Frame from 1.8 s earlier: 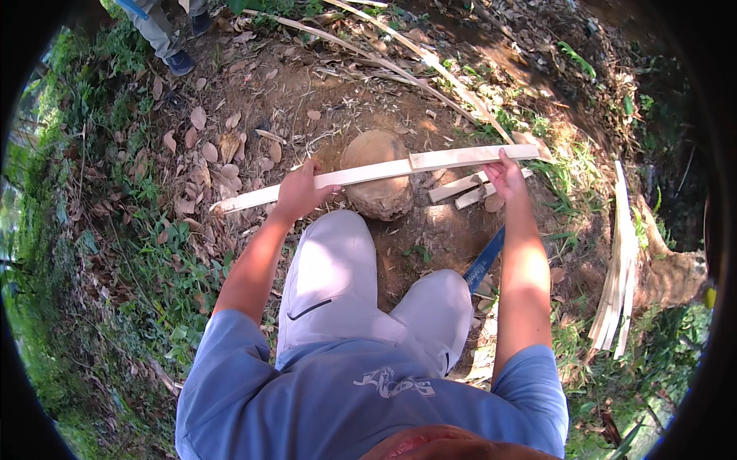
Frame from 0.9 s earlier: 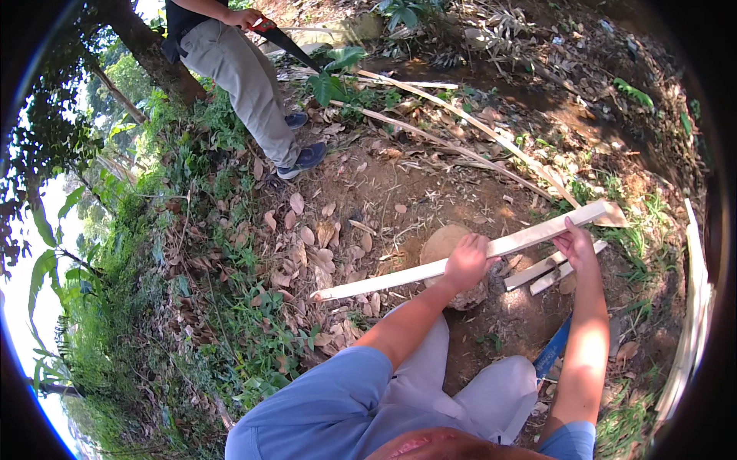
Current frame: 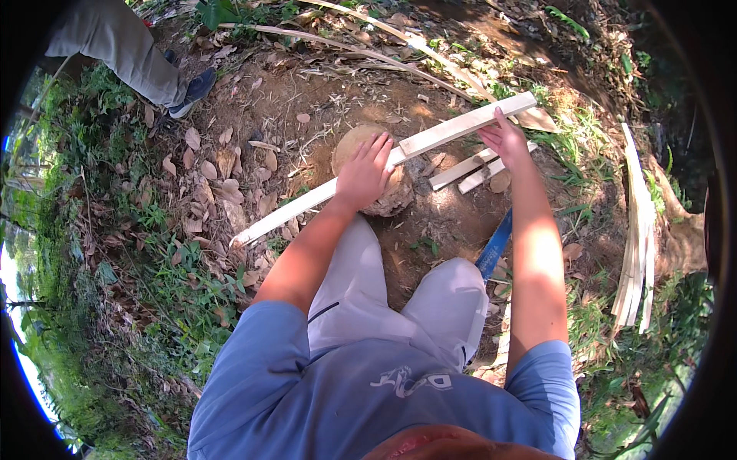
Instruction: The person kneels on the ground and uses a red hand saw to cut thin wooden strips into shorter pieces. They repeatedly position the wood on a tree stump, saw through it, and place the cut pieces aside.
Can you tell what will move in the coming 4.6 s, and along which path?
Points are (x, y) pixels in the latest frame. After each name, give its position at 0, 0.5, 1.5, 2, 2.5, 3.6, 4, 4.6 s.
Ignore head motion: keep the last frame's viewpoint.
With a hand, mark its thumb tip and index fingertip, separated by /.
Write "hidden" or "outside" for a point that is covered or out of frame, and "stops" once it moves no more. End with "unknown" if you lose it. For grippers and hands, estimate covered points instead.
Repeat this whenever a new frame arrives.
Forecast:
long pale wooden strip: (386, 160) (386, 156) (382, 160) (382, 162) (380, 162) (372, 167) (374, 166) (379, 165)
hand saw with red handle: (489, 255) (486, 257) (488, 250) (484, 255) (522, 239) (401, 169) (404, 167) (444, 251)
right hand: (494, 111)/(488, 119) (484, 309)/(491, 300) (454, 328)/(456, 325) (492, 317)/(489, 315) (527, 315)/(521, 316) (414, 198)/(418, 197) (426, 211)/(427, 188) (459, 305)/(464, 280)

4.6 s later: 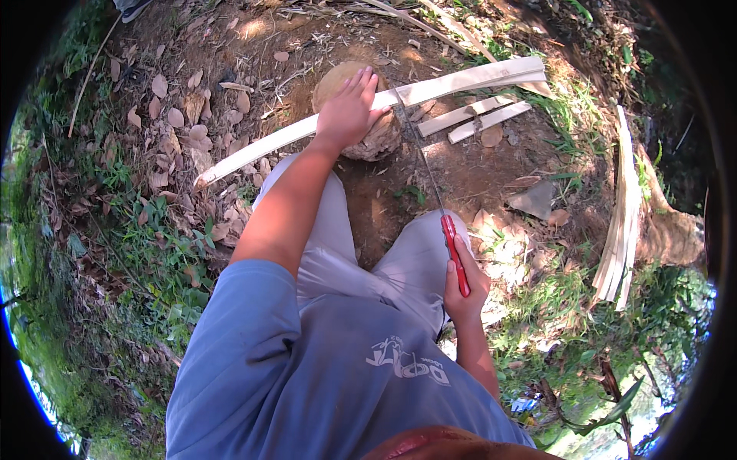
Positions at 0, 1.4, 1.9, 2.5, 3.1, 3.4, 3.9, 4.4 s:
long pale wooden strip: (368, 103) (311, 114) (382, 99) stops
short pale wooden strip: (470, 78) (448, 81) (389, 45) outside (518, 88) (536, 119) (498, 133) (498, 133)
hand saw with red handle: (439, 201) (498, 265) (498, 270) (493, 275) (489, 280) (491, 284) (494, 277) (516, 229)
left hand: (385, 106)/(373, 74) (416, 105)/(421, 85) (365, 28)/(363, 38) outside (494, 152)/(493, 148) (486, 155)/(482, 152) (462, 175)/(463, 147) (394, 109)/(394, 83)
right hand: (451, 262)/(459, 236) (498, 315)/(508, 303) (497, 323)/(484, 332) (484, 321)/(493, 310) (479, 324)/(489, 314) (480, 325)/(489, 315) (487, 326)/(495, 315) (512, 292)/(522, 278)

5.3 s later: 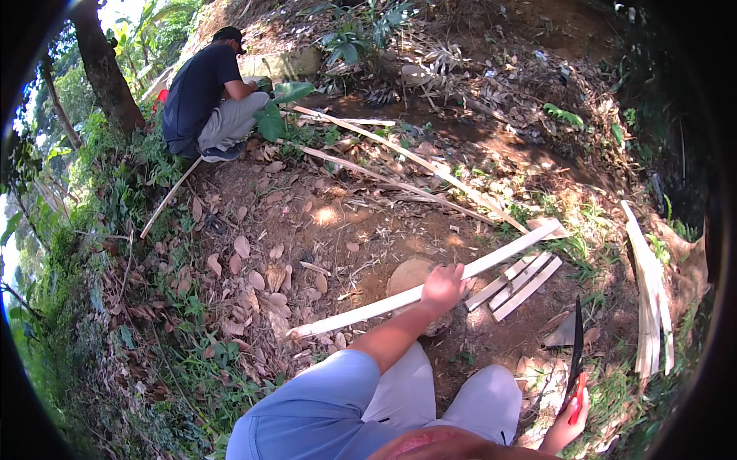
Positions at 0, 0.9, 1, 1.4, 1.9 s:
long pale wooden strip: (432, 287) (441, 279) (441, 279) (445, 280) (452, 268)
hand saw with red handle: (575, 362) (569, 316) (571, 315) (571, 302) (571, 319)
left hand: (467, 279)/(459, 272) (460, 280)/(452, 270) (460, 280)/(452, 269) (458, 282)/(454, 268) (452, 274)/(443, 268)
right hand: (576, 400)/(586, 389) (570, 355)/(578, 340) (572, 350)/(580, 336) (570, 330)/(577, 319) (564, 356)/(574, 343)

